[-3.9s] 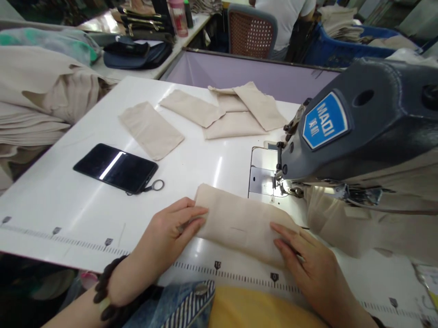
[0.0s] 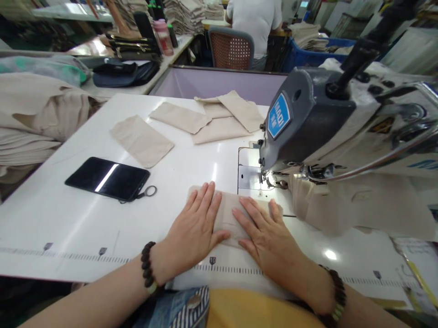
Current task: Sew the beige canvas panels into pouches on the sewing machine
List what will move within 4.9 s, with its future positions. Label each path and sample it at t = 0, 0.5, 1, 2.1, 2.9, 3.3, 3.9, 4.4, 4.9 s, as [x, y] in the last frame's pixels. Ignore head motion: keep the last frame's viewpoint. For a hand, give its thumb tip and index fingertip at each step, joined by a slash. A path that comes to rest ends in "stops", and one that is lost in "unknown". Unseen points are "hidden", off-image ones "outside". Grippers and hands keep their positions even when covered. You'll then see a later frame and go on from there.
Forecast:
beige canvas panel: [231, 216] [231, 217] [244, 178] [248, 171] [248, 171] [246, 158] [243, 147] [219, 175] [218, 195]
left hand: [228, 231]/[218, 194] [214, 228]/[217, 211] [255, 198]/[254, 185] [262, 194]/[258, 183] [256, 204]/[258, 202] unknown
right hand: [237, 237]/[232, 212] [238, 235]/[235, 209] [274, 208]/[261, 201] [279, 204]/[265, 201] [274, 207]/[265, 206] [277, 200]/[264, 191] [276, 200]/[265, 194] [279, 201]/[262, 188] [276, 206]/[265, 205]

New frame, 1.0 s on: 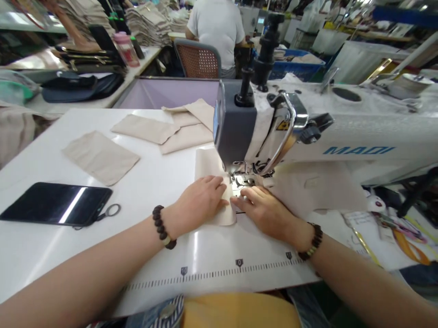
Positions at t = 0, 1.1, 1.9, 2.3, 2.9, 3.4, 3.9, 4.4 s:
beige canvas panel: [214, 182] [217, 174] [217, 175] [215, 162] [210, 153] [188, 183] [188, 203] [190, 192]
left hand: [226, 200]/[224, 187] [232, 195]/[228, 185] [226, 206]/[229, 204] unknown
right hand: [243, 207]/[232, 202] [248, 202]/[236, 202] [242, 206]/[236, 206] [246, 199]/[235, 192] [246, 199]/[236, 194] [248, 199]/[232, 189] [244, 205]/[236, 205] [244, 205]/[237, 207]

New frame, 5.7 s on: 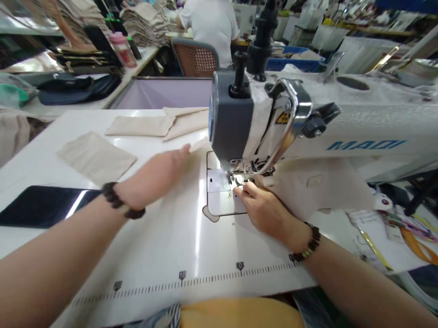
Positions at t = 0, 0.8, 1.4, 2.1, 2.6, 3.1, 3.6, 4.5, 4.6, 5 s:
beige canvas panel: [192, 173] [215, 183] [215, 175] [216, 175] [211, 162] [207, 156] [188, 197] [189, 195] [189, 190] [189, 176]
right hand: [246, 199]/[234, 194] [244, 209]/[240, 212] [243, 204]/[234, 203] [243, 209]/[237, 211] [242, 200]/[232, 192] [243, 201]/[233, 192] [244, 206]/[237, 208] [246, 210]/[240, 214] [245, 207]/[238, 208] [243, 200]/[234, 191]

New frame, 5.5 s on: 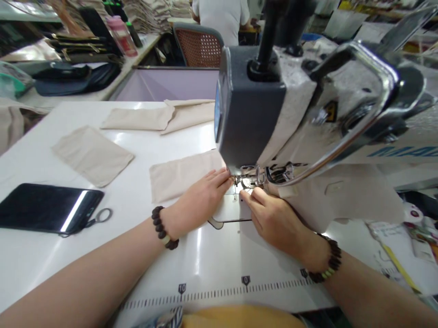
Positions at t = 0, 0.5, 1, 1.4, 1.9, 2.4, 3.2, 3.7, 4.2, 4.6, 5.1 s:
beige canvas panel: [189, 174] [178, 152] [174, 139] stops
beige canvas panel: [341, 194] [341, 194] [341, 194] [334, 198] [338, 198] [337, 296] [199, 242] [203, 232] stops
left hand: [227, 191]/[238, 184] [190, 168]/[195, 172] [187, 166]/[198, 153] [196, 170]/[206, 164] [205, 191]/[214, 180] [277, 281]/[320, 266] [159, 261]/[183, 244] [162, 241]/[166, 253] [156, 244]/[169, 229] [156, 241]/[168, 225] [158, 238]/[167, 232]
right hand: [251, 205]/[240, 195] [251, 207]/[237, 194] [250, 212]/[236, 197] [312, 221]/[317, 223] [328, 223]/[317, 226] outside [261, 264]/[249, 239] [253, 238]/[235, 233] [249, 232]/[240, 221] [246, 233]/[241, 221] [243, 235]/[240, 220]

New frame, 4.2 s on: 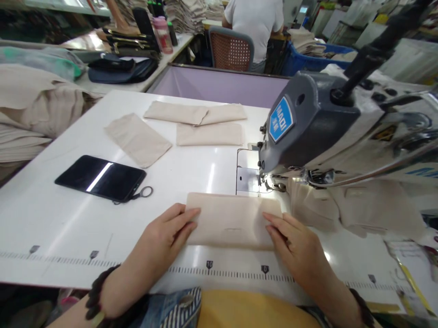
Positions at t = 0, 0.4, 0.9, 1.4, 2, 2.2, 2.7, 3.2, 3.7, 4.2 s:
left hand: [193, 221]/[201, 211] [192, 219]/[200, 208] [192, 217]/[198, 214] [192, 218]/[198, 214] [193, 217]/[199, 210] [193, 217]/[199, 208] [194, 214]/[198, 204] [196, 213]/[195, 202] [193, 214]/[194, 202] [229, 221]/[235, 212]
right hand: [272, 226]/[263, 216] [269, 226]/[263, 216] [266, 228]/[262, 215] [268, 228]/[263, 217] [269, 231]/[266, 218] [269, 229]/[266, 218] [269, 224]/[267, 216] [273, 221]/[267, 214] [270, 221]/[272, 214] [254, 224]/[243, 215]

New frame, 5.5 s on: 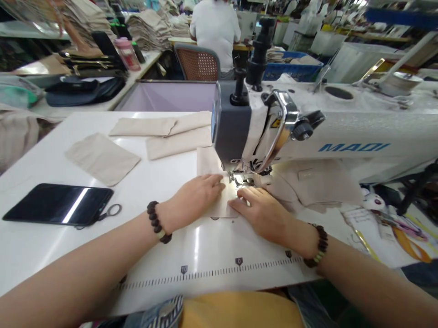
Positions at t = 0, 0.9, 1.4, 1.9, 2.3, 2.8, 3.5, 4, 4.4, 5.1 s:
beige canvas panel: [214, 181] [217, 174] [216, 174] [212, 160] [209, 156] [200, 161] [190, 204] [191, 198] [190, 180] [189, 173]
left hand: [219, 192]/[223, 188] [225, 193]/[227, 183] [227, 210]/[229, 209] [228, 192]/[230, 192] [227, 190]/[228, 186] [230, 196]/[228, 188] [234, 218]/[236, 216] [225, 213]/[235, 211] [225, 191]/[232, 193] [222, 182]/[231, 179]
right hand: [242, 208]/[232, 207] [242, 202]/[234, 201] [241, 208]/[237, 211] [242, 198]/[232, 190] [243, 198]/[233, 192] [243, 200]/[235, 199] [247, 213]/[243, 219] [245, 212]/[243, 217] [243, 201]/[233, 191] [243, 200]/[233, 193]

